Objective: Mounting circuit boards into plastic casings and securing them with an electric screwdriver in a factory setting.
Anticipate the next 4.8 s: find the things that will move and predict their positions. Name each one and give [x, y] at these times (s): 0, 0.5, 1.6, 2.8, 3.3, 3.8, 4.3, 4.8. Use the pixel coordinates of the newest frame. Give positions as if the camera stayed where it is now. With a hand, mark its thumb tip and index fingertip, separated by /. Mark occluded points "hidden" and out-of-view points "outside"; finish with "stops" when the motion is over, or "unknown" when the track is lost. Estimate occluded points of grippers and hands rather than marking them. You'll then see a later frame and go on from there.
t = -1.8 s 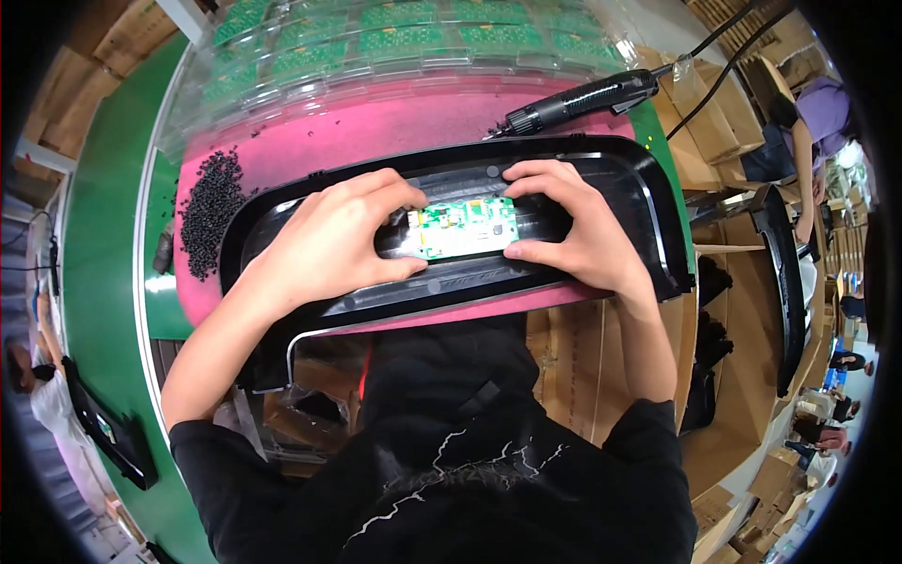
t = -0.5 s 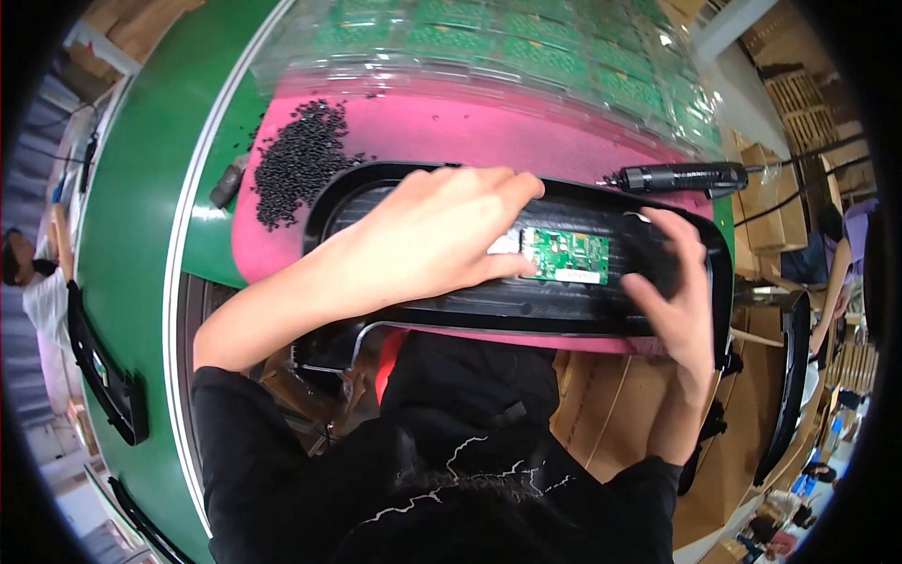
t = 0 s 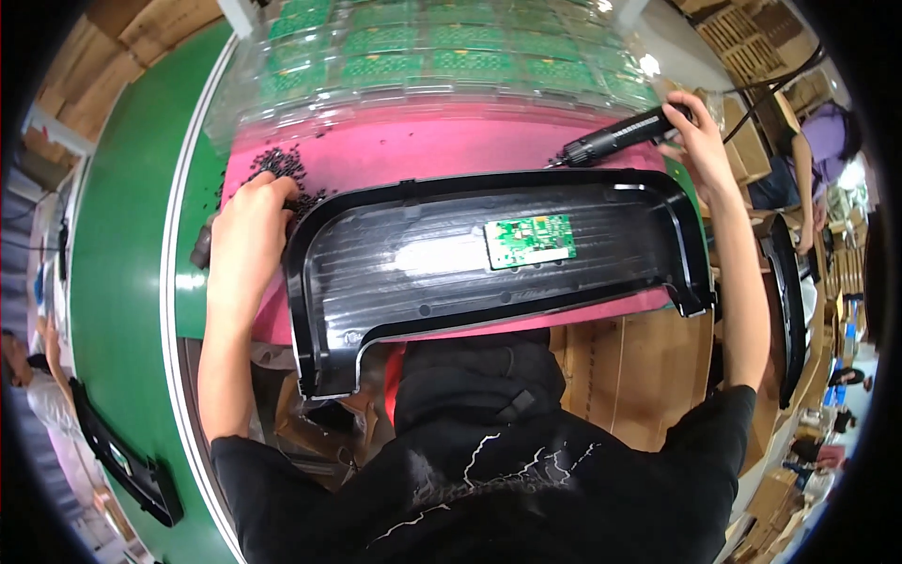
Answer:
black electric screwdriver: [623, 135] [649, 95] [691, 242] [683, 165] [653, 139] [676, 237] [671, 249] [654, 229]
handful of small black screws: hidden hidden [521, 218] hidden hidden [540, 227] [528, 234] [518, 216]
left hand: [281, 218]/[289, 196] [327, 174]/[328, 165] [517, 229]/[532, 198] [485, 233]/[498, 224] [447, 239]/[493, 225] [513, 238]/[539, 204] [514, 242]/[541, 203] [501, 230]/[517, 197]
right hand: [665, 108]/[671, 94] [698, 60]/[642, 37] [808, 370]/[784, 221] [742, 159]/[656, 127] [664, 123]/[605, 117] [824, 303]/[769, 202] [806, 352]/[773, 230] [808, 324]/[735, 184]

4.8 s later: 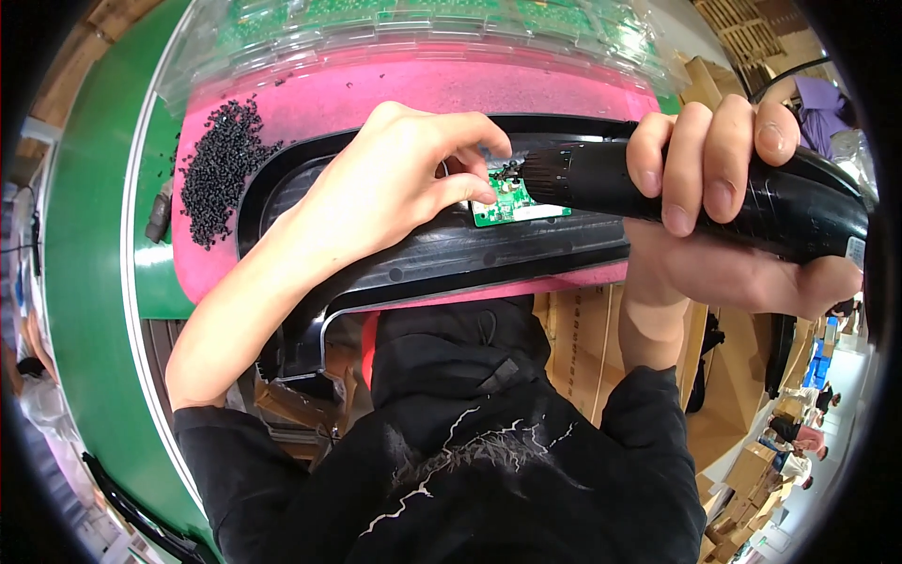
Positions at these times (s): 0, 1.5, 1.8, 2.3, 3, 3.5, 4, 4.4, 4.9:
black electric screwdriver: [691, 190] [672, 123] [698, 171] [709, 189] [669, 163] [663, 166] [711, 235] [728, 241] [717, 163]
handful of small black screws: [507, 171] hidden [509, 178] [511, 181] hidden hidden [522, 198] hidden hidden
left hand: [487, 186]/[506, 149] [468, 182]/[488, 139] [505, 191]/[532, 144] [491, 184]/[516, 164] [483, 131]/[484, 120] [489, 147]/[471, 137] [503, 203]/[500, 184] [504, 217]/[519, 180] [477, 213]/[493, 176]
right hand: [841, 328]/[782, 150] [805, 156]/[657, 56] [864, 268]/[786, 110] [858, 308]/[799, 138] [800, 213]/[610, 104] [762, 299]/[549, 122] [828, 396]/[832, 240] [831, 378]/[812, 211] [785, 194]/[675, 120]

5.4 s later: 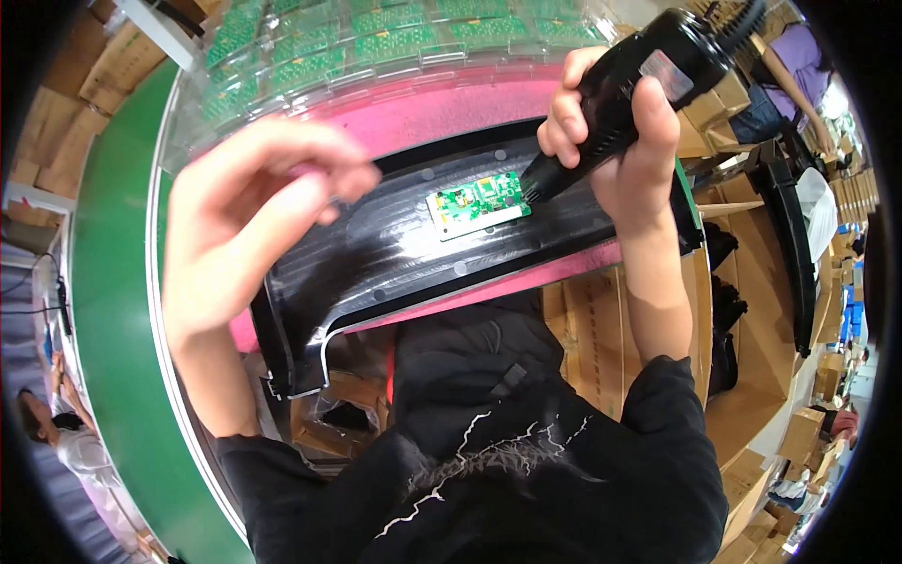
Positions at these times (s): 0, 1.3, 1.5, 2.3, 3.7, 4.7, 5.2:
black plastic casing: [444, 243] [149, 139] [72, 276] hidden [147, 464] stops
green circuit board: [479, 204] [141, 218] [87, 278] hidden [145, 461] stops
black electric screwdriver: [627, 99] [524, 81] stops
black plastic casing: [792, 254] [792, 254] [792, 254] [794, 246] [431, 225] [448, 235] [448, 235]
green circuit board: hidden hidden hidden hidden outside [404, 280] [490, 153]
left hand: [327, 196]/[355, 181] [197, 474]/[193, 427] [164, 459]/[152, 425] [160, 300]/[170, 276] [311, 297]/[314, 282] [363, 311]/[363, 210] [435, 191]/[428, 114]
right hand: [659, 67]/[564, 75] [409, 506]/[420, 470] [543, 329]/[558, 297] [791, 246]/[798, 233] [305, 16]/outside [404, 216]/[353, 96] [538, 179]/[548, 105]

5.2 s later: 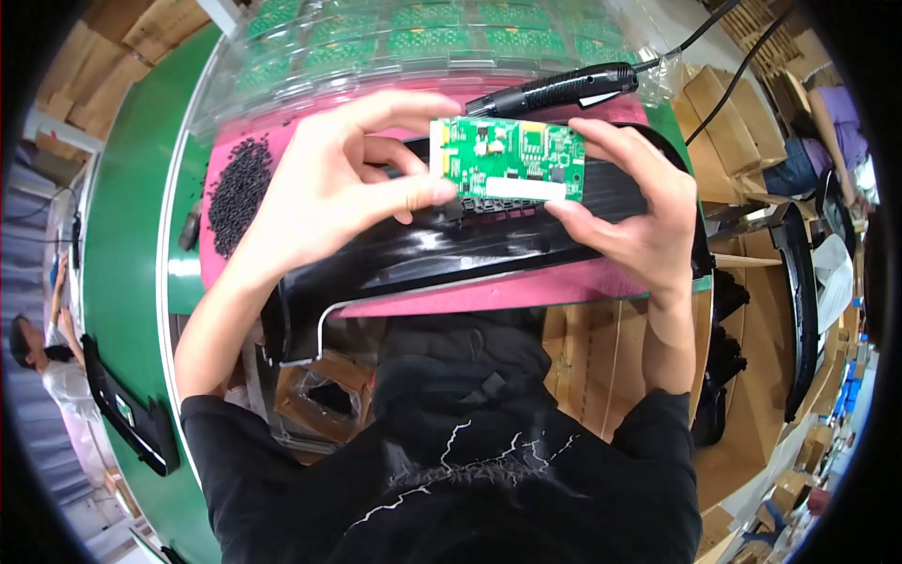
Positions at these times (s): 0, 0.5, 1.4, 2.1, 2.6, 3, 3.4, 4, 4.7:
black electric screwdriver: [557, 92] [557, 92] [557, 92] [503, 25] [540, 90] [558, 127] [547, 147] [605, 114] [598, 86]
green circuit board: [507, 161] [482, 202] [475, 195] stops
left hand: [444, 192]/[451, 113] [430, 246]/[440, 186] [415, 228]/[425, 177] [413, 192]/[407, 166] [424, 185]/[419, 164] [424, 189]/[424, 179] [435, 212]/[427, 190] [428, 199]/[405, 199] [428, 224]/[416, 203]
right hand: [557, 198]/[577, 120] [526, 226]/[524, 172] [609, 121]/[622, 64] [486, 5]/[472, 7] [593, 42]/outside [657, 110]/[603, 39] [637, 136]/[608, 61] [674, 106]/[628, 45] [563, 67]/[553, 42]

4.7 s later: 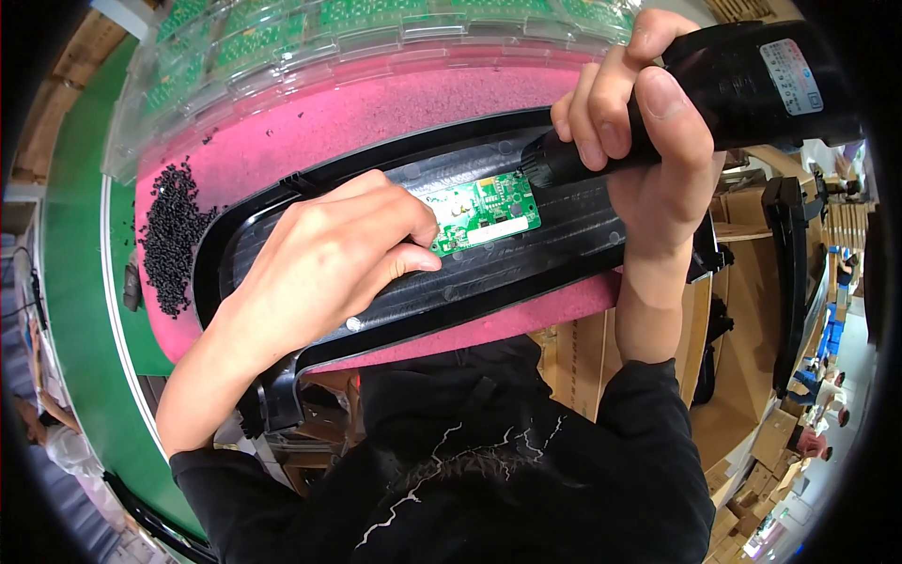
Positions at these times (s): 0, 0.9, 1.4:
black electric screwdriver: [676, 102] [668, 86] [661, 168]
right hand: [661, 83]/[633, 32] [598, 77]/[571, 26] [760, 133]/[694, 59]

